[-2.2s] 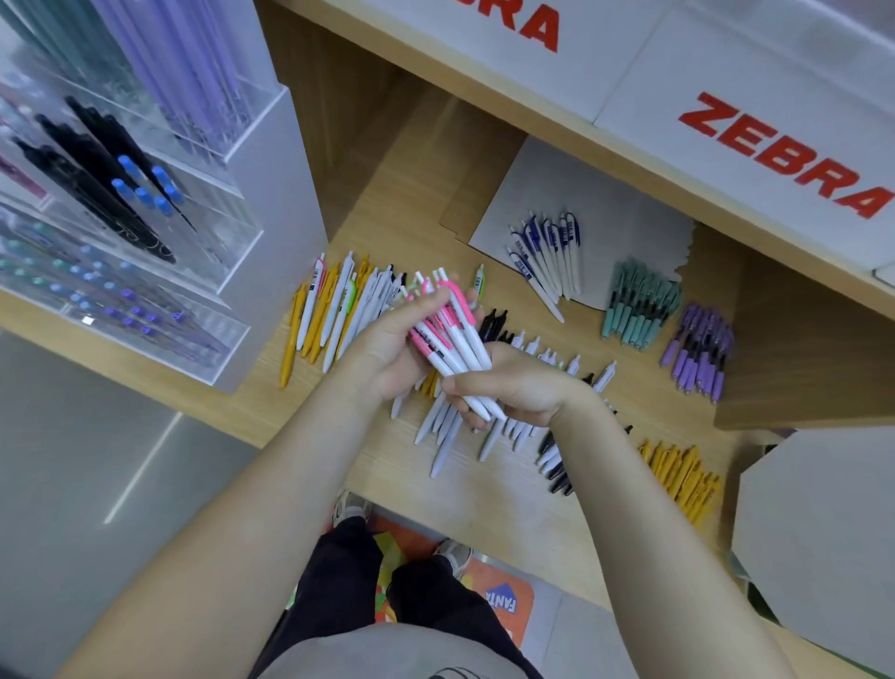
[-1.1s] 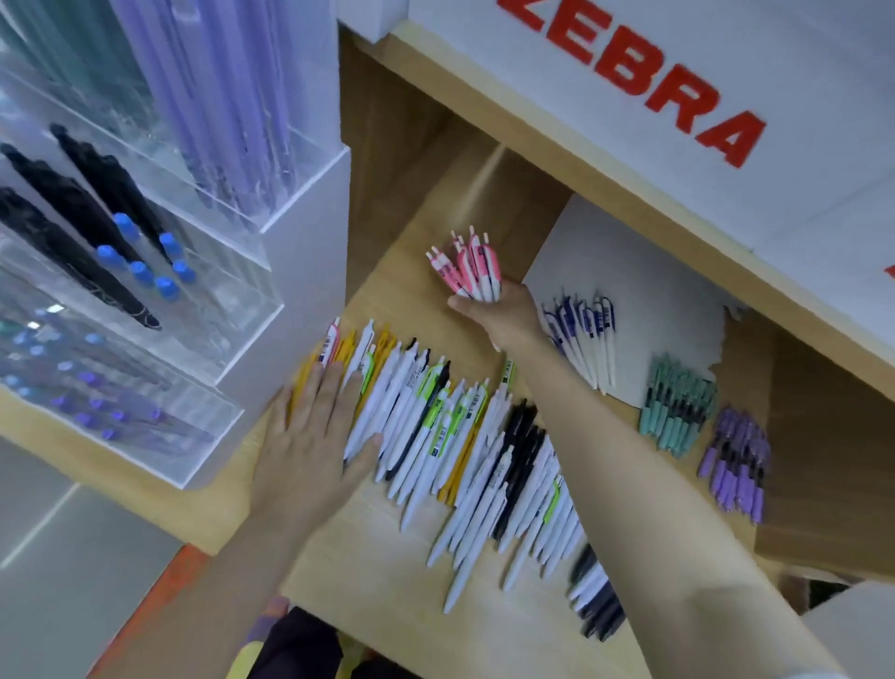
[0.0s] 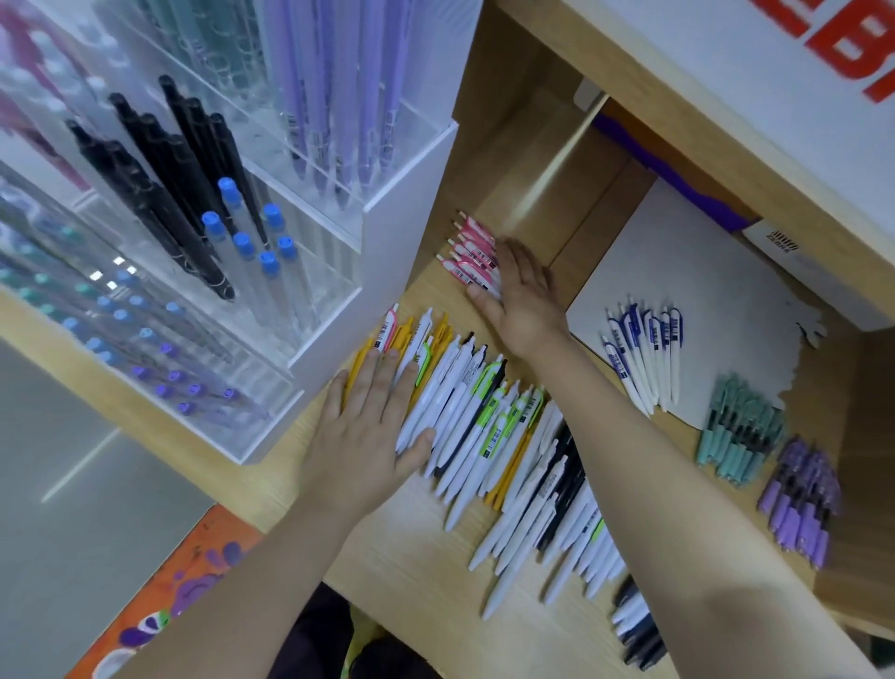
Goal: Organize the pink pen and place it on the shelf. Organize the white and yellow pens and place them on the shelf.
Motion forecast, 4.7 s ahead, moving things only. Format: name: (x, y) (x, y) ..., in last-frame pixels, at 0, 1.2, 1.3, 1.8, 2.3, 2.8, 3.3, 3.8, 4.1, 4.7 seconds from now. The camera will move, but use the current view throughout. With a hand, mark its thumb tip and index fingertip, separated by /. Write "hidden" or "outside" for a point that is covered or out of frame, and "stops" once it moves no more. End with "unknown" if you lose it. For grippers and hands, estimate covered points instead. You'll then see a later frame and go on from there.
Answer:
bunch of pink and white pens: (478, 259) (495, 271) stops
pink and white pen: (386, 330) (379, 345) (390, 345) (477, 384) (490, 293) (506, 266) (506, 263) (506, 263) (506, 263) hidden
left hand: (423, 424)/(400, 367) (396, 456)/(384, 386) (394, 457)/(375, 385) (484, 393)/(481, 396) (442, 405)/(425, 350) (428, 429)/(418, 366) (473, 457)/(481, 395) (469, 475)/(482, 411) (463, 487)/(484, 422) (456, 458)/(454, 400)
right hand: (473, 281)/(504, 239) (380, 318)/(397, 309) (406, 308)/(421, 301) (499, 345)/(500, 330) (521, 325)/(519, 323) (524, 295)/(530, 289) (491, 444)/(512, 393) (513, 476)/(545, 426) (504, 461)/(532, 421) (522, 423)/(544, 407)

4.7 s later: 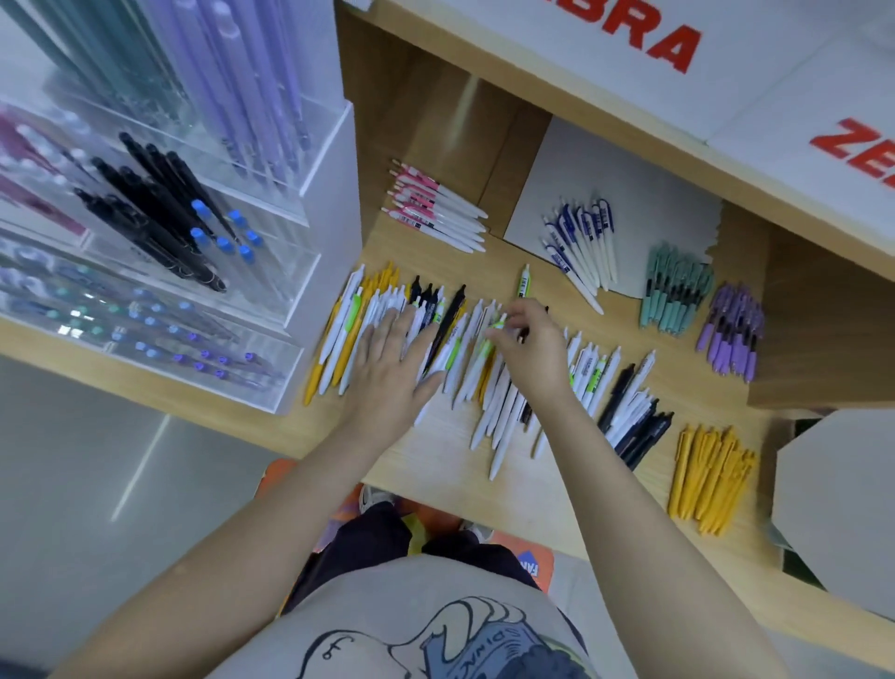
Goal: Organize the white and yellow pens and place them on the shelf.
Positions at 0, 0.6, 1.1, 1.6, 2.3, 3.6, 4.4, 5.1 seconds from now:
white pen with green clip: (478, 358) (407, 414) (401, 413) (405, 416) (400, 410) (439, 404) stops
white pen with green clip: hidden (444, 387) (444, 387) (454, 421) (386, 418) (462, 407) (456, 414) (464, 411)
yellow pen: hidden hidden hidden hidden (448, 349) (447, 388) (443, 389) (449, 393)
yellow pen: hidden hidden hidden hidden hidden (488, 354) (486, 363) (461, 390)
left hand: (439, 369)/(427, 327) (421, 394)/(414, 413) (415, 396)/(416, 409) (420, 402)/(420, 409) (419, 390)/(428, 387) (462, 375)/(468, 377) (458, 377)/(463, 379) (474, 385)/(476, 387)
right hand: (484, 330)/(500, 313) (432, 367)/(457, 326) (433, 358)/(463, 325) (444, 360)/(460, 347) (444, 347)/(461, 290) (480, 349)/(503, 300) (482, 338)/(499, 311) (490, 364)/(511, 301)

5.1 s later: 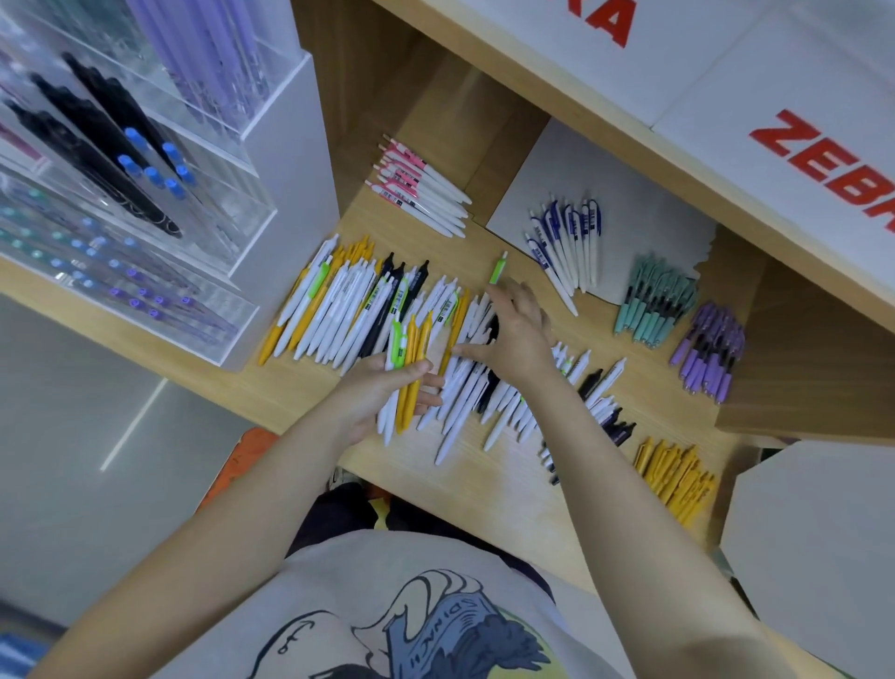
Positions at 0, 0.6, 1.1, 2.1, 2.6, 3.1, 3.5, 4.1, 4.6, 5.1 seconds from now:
white pen with green clip: (393, 384) (379, 385) (431, 376) (398, 391) (441, 395) (456, 393) (485, 404) (497, 407) (497, 409) (402, 395)
white pen with green clip: (385, 378) (370, 379) (423, 392) (406, 400) (448, 409) (464, 405) (480, 419) (492, 422) (506, 421) (411, 405)
white pen with green clip: hidden hidden (601, 405) (601, 405) (601, 405) (653, 450) (598, 435) (636, 443) (632, 442) (487, 400)
white pen with green clip: hidden hidden hidden (567, 406) (567, 406) (569, 414) (570, 421) (572, 430) (544, 430) (448, 405)
yellow pen: (407, 372) (392, 376) (445, 374) (414, 385) (453, 391) (465, 387) (487, 429) (502, 431) (494, 425) (414, 414)
yellow pen: (417, 370) (403, 372) (458, 374) (424, 386) (464, 393) (477, 391) (502, 423) (515, 430) (505, 435) (424, 421)
yellow pen: (453, 333) (457, 340) (477, 378) (440, 397) (482, 409) (503, 406) (533, 429) (550, 430) (543, 434) (443, 429)
bunch of black and white pens: (603, 406) (603, 406) (603, 406) (603, 406) (603, 406) (603, 406) (603, 406) (603, 406) (582, 423) (500, 387)
left hand: (429, 365)/(433, 369) (414, 366)/(419, 366) (474, 374)/(476, 376) (444, 385)/(448, 385) (484, 398)/(485, 397) (506, 399)/(498, 396) (530, 414)/(532, 410) (554, 416)/(540, 410) (547, 421)/(537, 422) (451, 393)/(450, 393)
right hand: (451, 348)/(483, 289) (452, 313)/(472, 293) (494, 329)/(502, 325) (461, 348)/(488, 309) (505, 409)/(541, 358) (568, 387)/(580, 383) (564, 382)/(588, 354) (576, 390)/(591, 387) (581, 410)/(623, 392) (497, 357)/(536, 326)

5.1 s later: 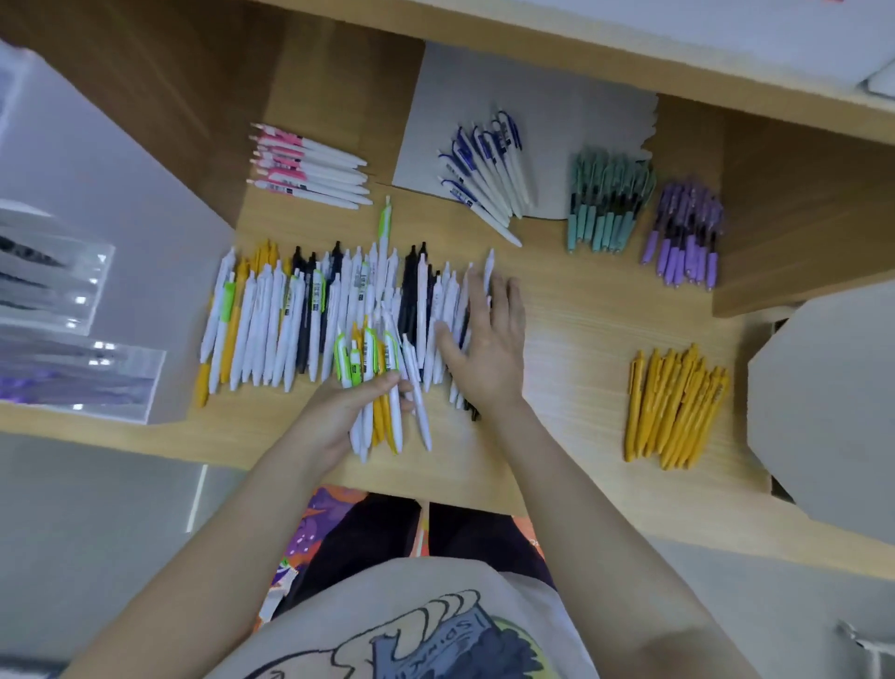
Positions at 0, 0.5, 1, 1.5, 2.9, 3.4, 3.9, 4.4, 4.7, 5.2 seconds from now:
white pen with green clip: (348, 392) (291, 389) (276, 422) (262, 434) (493, 403) (576, 401) (634, 409) (623, 404) (620, 397) (511, 388)
white pen with green clip: (359, 400) (303, 396) (289, 430) (276, 444) (499, 417) (580, 417) (640, 429) (629, 427) (625, 418) (520, 402)
white pen with green clip: (378, 381) (281, 387) (259, 437) (237, 452) (539, 416) (636, 420) (698, 424) (679, 419) (699, 419) (570, 383)
white pen with green clip: (393, 389) (317, 388) (302, 430) (280, 452) (598, 412) (625, 403) (655, 394) stops
yellow pen: (375, 406) (325, 402) (314, 430) (302, 442) (505, 402) (588, 403) (648, 411) (638, 411) (634, 403) (538, 380)
yellow pen: (383, 412) (331, 404) (321, 434) (311, 445) (521, 404) (609, 404) (680, 409) (670, 423) hidden hidden
yellow pen: (389, 417) (338, 412) (328, 440) (317, 452) (528, 410) (675, 410) hidden hidden hidden hidden
bunch of black and white pens: (461, 350) (390, 341) (421, 328) stops
white pen: (417, 392) (417, 392) (397, 386) (418, 384) (343, 383) stops
left hand: (399, 374)/(405, 373) (340, 364)/(349, 363) (329, 397)/(338, 395) (317, 411)/(328, 404) (533, 408)/(536, 401) (614, 412)/(611, 403) (683, 419)/(662, 414) (670, 413)/(652, 408) (660, 410)/(654, 399) (547, 388)/(539, 382)
right hand: (444, 320)/(477, 272) (373, 305)/(399, 259) (381, 413)/(414, 422) (389, 396)/(405, 414) (562, 380)/(559, 389) (675, 398)/(680, 394) (658, 436)/(670, 430) (681, 426)/(680, 428) (664, 419)/(678, 422) (562, 393)/(567, 391)

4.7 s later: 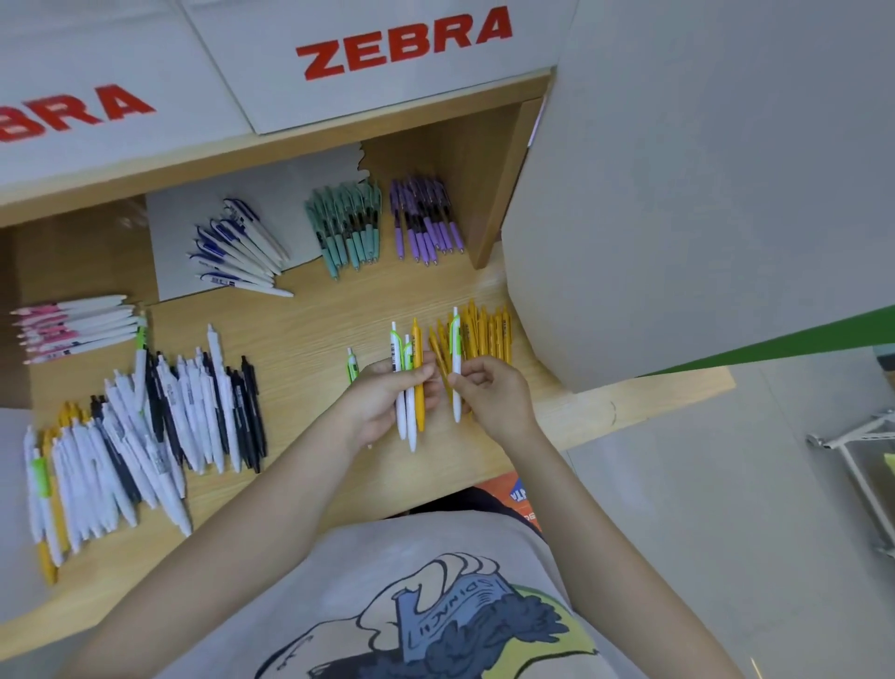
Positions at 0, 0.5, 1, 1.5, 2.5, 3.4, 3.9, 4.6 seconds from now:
white pen with green clip: (397, 378) (312, 418) (399, 386) (393, 381) (358, 378) stops
white pen with green clip: (410, 392) (329, 424) (412, 393) (414, 385) (372, 379) stops
white pen with green clip: (456, 364) (361, 387) (348, 380) stops
white pen with green clip: (352, 365) (352, 365) (352, 365) (352, 365) (335, 389) stops
yellow pen: (418, 375) (341, 398) (471, 358) hidden hidden hidden hidden hidden
left hand: (435, 371)/(439, 363) (345, 401)/(350, 398) (415, 375)/(421, 364) (415, 371)/(419, 369) (351, 376)/(332, 359) (481, 374)/(484, 348) (469, 348)/(479, 319) (482, 339)/(482, 327)
right hand: (450, 375)/(459, 372) (367, 397)/(372, 393) (469, 377)/(479, 376) (425, 376)/(436, 373) (413, 370)/(416, 366) (510, 404)/(526, 373) (500, 404)/(514, 374) (472, 369)/(478, 359)

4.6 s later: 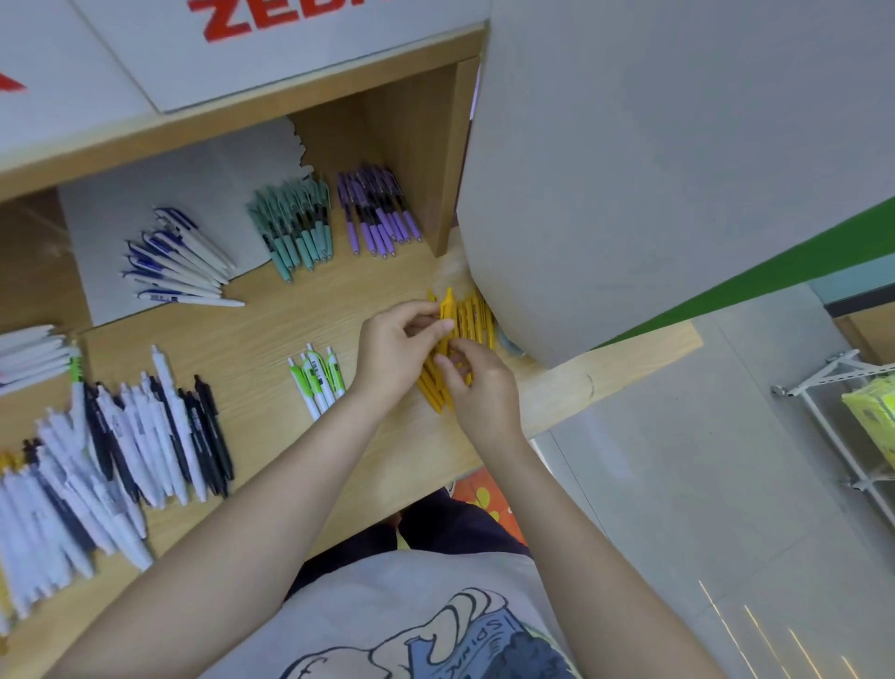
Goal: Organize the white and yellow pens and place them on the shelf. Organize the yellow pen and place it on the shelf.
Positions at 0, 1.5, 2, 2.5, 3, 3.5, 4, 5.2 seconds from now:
left hand: (448, 324)/(446, 312) (408, 367)/(388, 321) (347, 372)/(318, 330) (330, 395)/(294, 359) (244, 422)/(205, 385) (61, 537)/(9, 512) (62, 534)/(3, 510) (58, 532)/outside
right hand: (442, 356)/(447, 345) (414, 371)/(429, 312) (394, 366)/(402, 312) (348, 386)/(340, 342) (302, 380)/(293, 340) (43, 483)/(43, 442) outside outside

